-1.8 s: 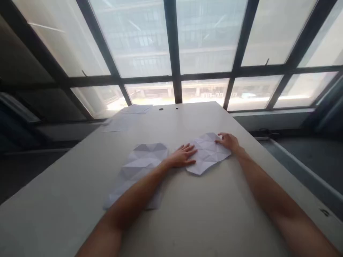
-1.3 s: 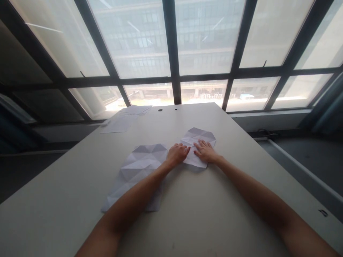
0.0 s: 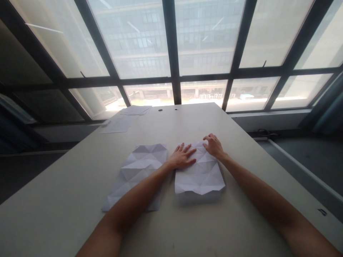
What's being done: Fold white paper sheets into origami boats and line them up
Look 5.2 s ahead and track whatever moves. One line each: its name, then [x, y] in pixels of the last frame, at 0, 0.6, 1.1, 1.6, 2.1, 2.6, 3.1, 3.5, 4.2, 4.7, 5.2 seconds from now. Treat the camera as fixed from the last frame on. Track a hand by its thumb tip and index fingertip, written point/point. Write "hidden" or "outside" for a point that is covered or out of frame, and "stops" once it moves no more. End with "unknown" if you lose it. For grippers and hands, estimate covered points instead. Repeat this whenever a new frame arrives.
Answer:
creased white paper sheet: [199, 167] [199, 166] [198, 165] [196, 164] [199, 165] [197, 164] [198, 163] [199, 162] [201, 154] stops
right hand: [204, 143]/[203, 139] [216, 173]/[216, 161] [208, 161]/[206, 155] [194, 157]/[193, 148] [199, 148]/[200, 141] [193, 155]/[192, 147] [195, 151]/[195, 143] [202, 147]/[203, 141] [198, 151]/[198, 143] [200, 148]/[201, 141] [195, 155]/[194, 146]

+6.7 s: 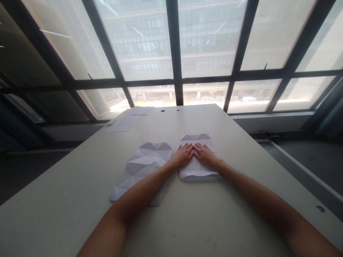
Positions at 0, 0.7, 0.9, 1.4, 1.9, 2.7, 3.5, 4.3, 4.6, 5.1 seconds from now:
creased white paper sheet: [198, 155] [198, 155] [198, 155] [199, 155] [199, 155] [198, 155] [197, 154] [196, 149] [196, 147] [195, 145]
left hand: [194, 153]/[195, 145] [197, 158]/[199, 149] [197, 157]/[199, 150] [198, 157]/[198, 147] [197, 157]/[197, 148] [195, 155]/[196, 150] [192, 150]/[193, 150] [189, 143]/[186, 140] [188, 141]/[184, 137] [183, 137]/[181, 141]
right hand: [194, 154]/[192, 145] [200, 150]/[196, 144] [202, 149]/[199, 143] [197, 157]/[194, 146] [198, 160]/[194, 147] [198, 157]/[195, 149] [198, 150]/[198, 153] [204, 142]/[202, 144] [206, 140]/[204, 141] [205, 140]/[204, 137]

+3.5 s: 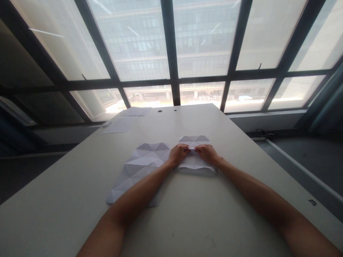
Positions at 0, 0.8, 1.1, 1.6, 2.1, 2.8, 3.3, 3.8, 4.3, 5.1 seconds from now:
creased white paper sheet: [195, 153] [194, 149] [193, 146] [193, 145] [192, 145] [192, 144] [192, 145] [195, 149] [195, 152] [195, 153]
left hand: [190, 150]/[191, 149] [187, 143]/[184, 140] [186, 141]/[182, 137] [180, 137]/[179, 141] [182, 139]/[174, 133] [183, 139]/[178, 132] [185, 142]/[176, 132] [189, 153]/[191, 144] [195, 157]/[194, 146] [198, 164]/[196, 148]
right hand: [196, 150]/[196, 153] [202, 141]/[200, 143] [204, 139]/[202, 141] [202, 140]/[201, 136] [200, 142]/[199, 138] [199, 143]/[198, 138] [199, 145]/[198, 137] [200, 147]/[198, 144] [197, 149]/[197, 142] [196, 150]/[195, 143]

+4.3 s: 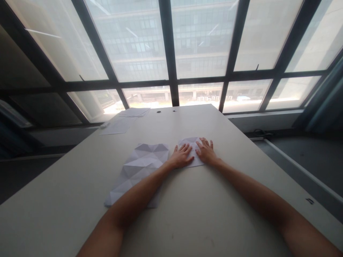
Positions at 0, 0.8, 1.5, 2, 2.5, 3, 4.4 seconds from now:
left hand: [194, 158]/[193, 147] [197, 165]/[195, 149] [194, 156]/[191, 147] [189, 153]/[188, 145] [192, 155]/[189, 145] [193, 158]/[197, 150] [191, 154]/[189, 145]
right hand: [196, 150]/[196, 142] [195, 150]/[194, 143] [197, 150]/[195, 143] [190, 157]/[183, 150] [192, 152]/[190, 145] [198, 147]/[198, 140] [191, 157]/[187, 147]

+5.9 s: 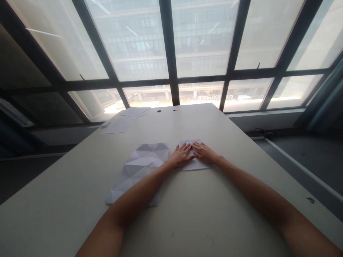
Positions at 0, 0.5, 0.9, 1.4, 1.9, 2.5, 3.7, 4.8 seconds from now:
left hand: [195, 156]/[194, 145] [195, 157]/[191, 145] [193, 167]/[192, 145] [195, 160]/[191, 145] [192, 157]/[191, 145] [195, 159]/[194, 148] [194, 157]/[193, 146] [194, 155]/[191, 145]
right hand: [194, 153]/[190, 145] [192, 165]/[188, 146] [194, 163]/[190, 145] [196, 153]/[196, 142] [192, 155]/[188, 146] [199, 145]/[198, 139] [203, 151]/[201, 141] [200, 154]/[197, 143]

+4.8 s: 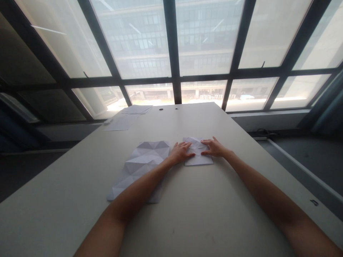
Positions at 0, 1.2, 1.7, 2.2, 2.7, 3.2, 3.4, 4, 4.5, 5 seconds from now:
left hand: [195, 155]/[192, 144] [190, 150]/[191, 150] [189, 143]/[189, 143] [188, 146]/[191, 143] [193, 155]/[196, 146] [191, 152]/[189, 143] [187, 148]/[186, 142] [196, 155]/[199, 145] [197, 155]/[197, 146] [195, 153]/[194, 144]
right hand: [201, 153]/[199, 142] [201, 149]/[199, 150] [202, 142]/[201, 137] [201, 145]/[199, 141] [200, 148]/[198, 144] [194, 153]/[193, 145] stops

